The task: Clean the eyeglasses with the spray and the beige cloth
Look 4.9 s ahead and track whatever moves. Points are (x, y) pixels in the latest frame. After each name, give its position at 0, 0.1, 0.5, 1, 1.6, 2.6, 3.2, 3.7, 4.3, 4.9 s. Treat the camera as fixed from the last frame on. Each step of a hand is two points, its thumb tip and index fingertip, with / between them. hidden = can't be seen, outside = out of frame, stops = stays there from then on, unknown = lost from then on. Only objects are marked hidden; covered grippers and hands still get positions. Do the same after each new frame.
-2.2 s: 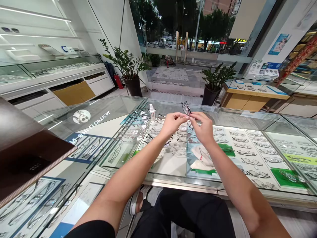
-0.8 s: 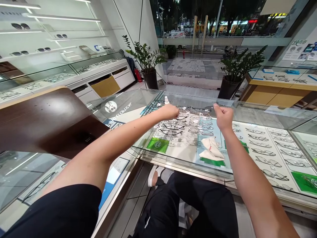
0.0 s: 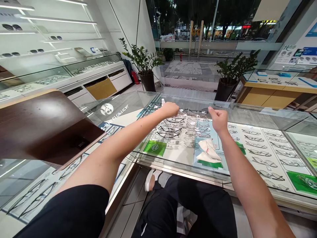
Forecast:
thin round metal-framed eyeglasses: hidden hidden (178, 111) (191, 90) (197, 103) (203, 108) (202, 109) (200, 108) (202, 110) (208, 107)
left hand: (174, 116)/(175, 116) (174, 116)/(175, 116) (174, 114)/(174, 115) (191, 93)/(189, 97) (197, 107)/(195, 109) (199, 110)/(198, 112) (194, 104)/(192, 106) (188, 99)/(187, 103) (199, 110)/(198, 111) (166, 104)/(159, 98)
right hand: (208, 107)/(219, 119) (208, 107)/(218, 119) (208, 108)/(218, 119) (210, 106)/(214, 116) (203, 109)/(203, 113) (203, 110)/(202, 109) (208, 106)/(207, 112) (210, 106)/(212, 110) (198, 113)/(197, 108) (206, 110)/(203, 111)

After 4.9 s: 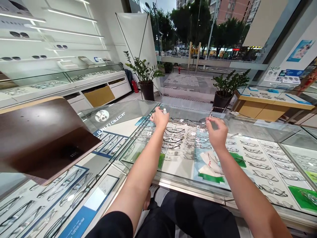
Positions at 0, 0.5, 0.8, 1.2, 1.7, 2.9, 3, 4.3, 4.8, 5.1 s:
thin round metal-framed eyeglasses: (211, 118) (212, 117) (211, 119) (206, 124) (201, 125) (216, 117) (216, 117) (237, 116) (244, 94) (228, 88)
small white spray bottle: (164, 113) (166, 106) (188, 112) (191, 119) (194, 119) (166, 112) stops
beige cleaning cloth: (211, 165) (211, 165) (211, 165) (211, 165) (211, 165) hidden hidden (215, 167) (203, 119) (200, 100)
left hand: (168, 114)/(161, 108) (171, 106)/(164, 99) (190, 109)/(190, 102) (188, 107)/(193, 120) (195, 112)/(196, 121) (168, 118)/(166, 114) (168, 118)/(166, 115) (216, 166)/(217, 166) (209, 108)/(205, 109) (205, 91)/(203, 92)
right hand: (209, 121)/(206, 122) (210, 120)/(208, 121) (209, 119)/(208, 120) (206, 120)/(204, 121) (201, 123)/(200, 125) (215, 117)/(215, 118) (215, 117)/(216, 118) (234, 114)/(232, 117) (242, 95)/(239, 98) (228, 88)/(226, 92)

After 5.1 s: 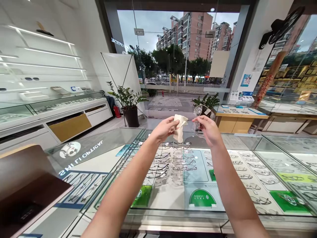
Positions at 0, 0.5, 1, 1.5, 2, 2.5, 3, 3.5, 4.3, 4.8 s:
thin round metal-framed eyeglasses: (197, 118) (193, 122) (195, 120) (195, 121) (196, 121) (196, 121) (188, 128) (187, 128) stops
beige cleaning cloth: (179, 127) (183, 125) (185, 124) (183, 132) (183, 127) (182, 127) (180, 131) (182, 128) (187, 123) (188, 122)
left hand: (182, 121)/(181, 120) (185, 122)/(186, 122) (188, 129)/(189, 115) (185, 124)/(180, 127) (184, 125)/(180, 116) (181, 118)/(181, 119) (184, 119)/(183, 118) (184, 119)/(182, 128) (186, 121)/(185, 119) (185, 118)/(188, 121)
right hand: (197, 118)/(197, 120) (193, 121)/(192, 123) (195, 120)/(195, 122) (195, 121)/(195, 123) (196, 120)/(195, 123) (196, 120)/(196, 123) (187, 129)/(187, 132) (185, 128)/(186, 132) (183, 129)/(182, 126) (184, 127)/(184, 126)

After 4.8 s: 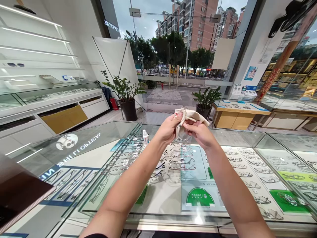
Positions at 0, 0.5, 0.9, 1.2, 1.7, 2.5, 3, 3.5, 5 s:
thin round metal-framed eyeglasses: (185, 128) (182, 130) (184, 131) (184, 129) (185, 131) (183, 131) (190, 124) (204, 109) (192, 116)
beige cleaning cloth: (187, 118) (183, 120) (184, 120) (185, 118) (186, 118) (183, 120) (179, 111) (173, 125) (187, 129)
left hand: (184, 113)/(187, 117) (178, 107)/(181, 117) (183, 111)/(182, 114) (181, 115)/(183, 116) (183, 113)/(184, 114) (179, 109)/(181, 117) (170, 103)/(177, 104) (174, 110)/(175, 120) (190, 126)/(189, 125)
right hand: (182, 124)/(183, 123) (180, 126)/(180, 127) (181, 128)/(183, 126) (182, 125)/(182, 125) (182, 126)/(182, 126) (179, 128)/(181, 125) (192, 117)/(191, 119) (197, 121)/(195, 122) (189, 117)/(190, 120)

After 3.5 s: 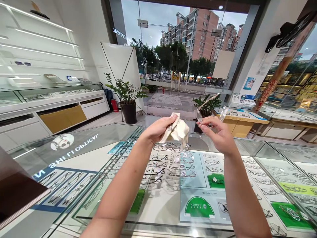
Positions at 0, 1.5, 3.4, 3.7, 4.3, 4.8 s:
thin round metal-framed eyeglasses: (208, 116) (196, 121) (203, 118) (200, 120) (197, 118) (198, 118)
beige cleaning cloth: (177, 130) (190, 134) (185, 132) (191, 134) (195, 132) (193, 133)
left hand: (179, 115)/(179, 125) (194, 131)/(192, 131) (185, 123)/(185, 126) (190, 125)/(191, 131) (198, 128)/(198, 133) (197, 124)/(197, 128)
right hand: (201, 126)/(200, 127) (193, 123)/(193, 126) (204, 119)/(202, 120) (201, 121)/(199, 121) (198, 120)/(197, 121) (196, 121)/(195, 122)

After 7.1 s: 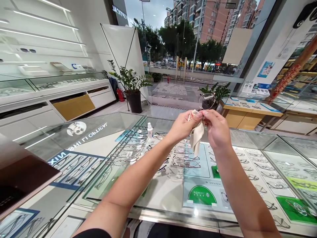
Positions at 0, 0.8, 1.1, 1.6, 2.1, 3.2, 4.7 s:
thin round metal-framed eyeglasses: (206, 108) (205, 108) (202, 108) (205, 107) (203, 108) (243, 126) (190, 174)
beige cleaning cloth: (196, 132) (202, 131) (198, 130) (201, 130) (202, 129) (200, 181) (215, 236)
left hand: (205, 115)/(201, 121) (202, 113)/(200, 121) (204, 118)/(202, 120) (205, 119)/(203, 119) (205, 119)/(202, 121) (205, 171)/(200, 169) (194, 195)/(187, 163)
right hand: (203, 112)/(202, 113) (204, 112)/(202, 112) (201, 112)/(199, 112) (203, 111)/(200, 112) (203, 111)/(200, 112) (248, 128)/(240, 128) (199, 178)/(199, 187)

